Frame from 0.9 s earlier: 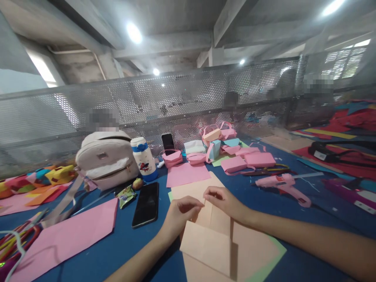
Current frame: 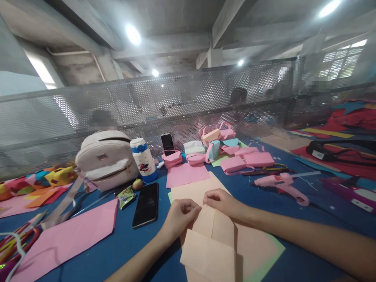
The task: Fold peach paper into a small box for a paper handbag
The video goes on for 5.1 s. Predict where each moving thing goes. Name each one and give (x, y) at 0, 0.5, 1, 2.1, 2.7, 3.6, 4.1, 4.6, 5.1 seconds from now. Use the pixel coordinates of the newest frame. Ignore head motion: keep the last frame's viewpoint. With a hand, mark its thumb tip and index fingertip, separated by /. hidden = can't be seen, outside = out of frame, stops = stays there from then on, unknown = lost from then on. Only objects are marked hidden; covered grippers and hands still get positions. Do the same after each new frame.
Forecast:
folded peach paper: (211, 241) (211, 241) (211, 242) (213, 239) (212, 238) (210, 223) (209, 223) (211, 221) (220, 224)
left hand: (204, 208)/(199, 215) (203, 207)/(198, 216) (205, 210)/(200, 216) (204, 205)/(197, 212) (204, 203)/(197, 211) (200, 200)/(195, 200) (195, 195)/(194, 203) (200, 200)/(201, 200) (208, 208)/(207, 215)
right hand: (203, 202)/(209, 208) (203, 205)/(208, 210) (203, 207)/(209, 211) (203, 202)/(209, 206) (203, 201)/(209, 204) (207, 195)/(205, 191) (209, 195)/(208, 194) (207, 197)/(202, 201) (207, 196)/(199, 193)

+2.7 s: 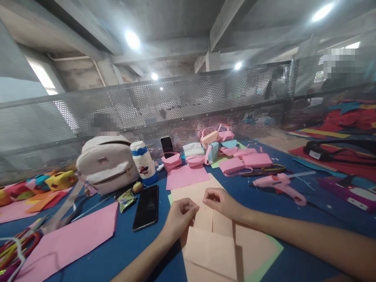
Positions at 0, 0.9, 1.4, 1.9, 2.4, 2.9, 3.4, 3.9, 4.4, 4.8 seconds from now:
folded peach paper: (211, 238) (209, 224) (209, 224) (210, 222) (219, 225) (220, 225) (220, 227) stops
left hand: (203, 204)/(196, 212) (199, 201)/(194, 201) (194, 196)/(193, 205) (199, 201)/(201, 202) (207, 209)/(206, 216) (208, 210)/(206, 217) (207, 211)/(207, 218) (203, 202)/(195, 219) (205, 205)/(206, 217) (202, 203)/(200, 219)
right hand: (203, 202)/(208, 205) (206, 196)/(204, 192) (208, 196)/(207, 195) (206, 198)/(201, 202) (206, 197)/(198, 194) (204, 199)/(203, 201) (209, 199)/(205, 202) (210, 199)/(202, 203) (207, 200)/(205, 203) (207, 200)/(203, 203)

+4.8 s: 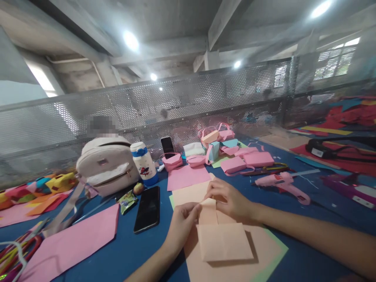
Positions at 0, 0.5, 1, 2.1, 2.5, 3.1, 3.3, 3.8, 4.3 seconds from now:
folded peach paper: (220, 230) (219, 231) (219, 230) (220, 234) (218, 235) (218, 235) (218, 235) (217, 235) (219, 238)
left hand: (204, 204)/(202, 220) (203, 204)/(196, 223) (202, 204)/(198, 224) (205, 207)/(209, 211) (205, 207)/(208, 208) (206, 207)/(209, 209) (206, 207)/(208, 210) (207, 207)/(209, 209) (206, 207)/(206, 213)
right hand: (209, 201)/(205, 204) (205, 199)/(208, 204) (204, 200)/(205, 202) (204, 203)/(207, 204) (203, 204)/(206, 204) stops

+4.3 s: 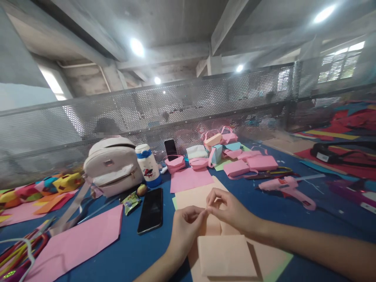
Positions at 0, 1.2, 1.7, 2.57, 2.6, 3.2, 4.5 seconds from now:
folded peach paper: (223, 241) (224, 238) (225, 240) (222, 239) (222, 239) (223, 242) (216, 221)
left hand: (210, 210)/(210, 216) (210, 208)/(205, 216) (209, 209)/(205, 218) (208, 206)/(205, 211) (208, 206)/(205, 211) (210, 208)/(205, 215) (202, 202)/(201, 208)
right hand: (208, 209)/(212, 208) (210, 203)/(211, 205) (209, 204)/(211, 207) (208, 205)/(209, 208) (208, 206)/(209, 208) (207, 207)/(209, 212) (212, 196)/(216, 198)

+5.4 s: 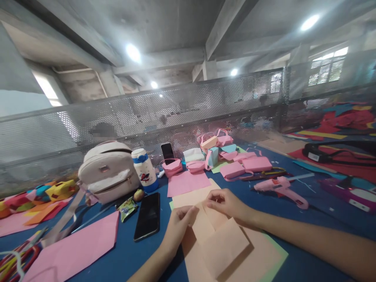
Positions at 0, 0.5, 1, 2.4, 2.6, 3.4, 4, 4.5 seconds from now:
folded peach paper: (217, 235) (217, 234) (218, 235) (211, 225) (207, 225) (211, 231) (213, 234) (214, 236)
left hand: (198, 204)/(189, 223) (195, 203)/(186, 223) (197, 203)/(187, 223) (199, 208)/(198, 210) (198, 212)/(190, 219) unknown
right hand: (205, 204)/(208, 208) (206, 203)/(208, 208) (204, 204)/(208, 209) (206, 199)/(213, 202) (206, 203)/(212, 205) (206, 198)/(220, 207) stops

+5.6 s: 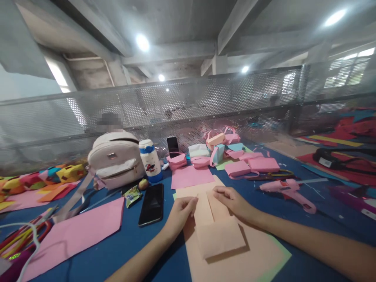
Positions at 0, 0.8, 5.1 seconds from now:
folded peach paper: (216, 225) (211, 222) (219, 211)
left hand: (200, 196)/(191, 214) (198, 204)/(200, 212) unknown
right hand: (211, 193)/(216, 202) (209, 199)/(214, 206) (219, 197)/(215, 201)

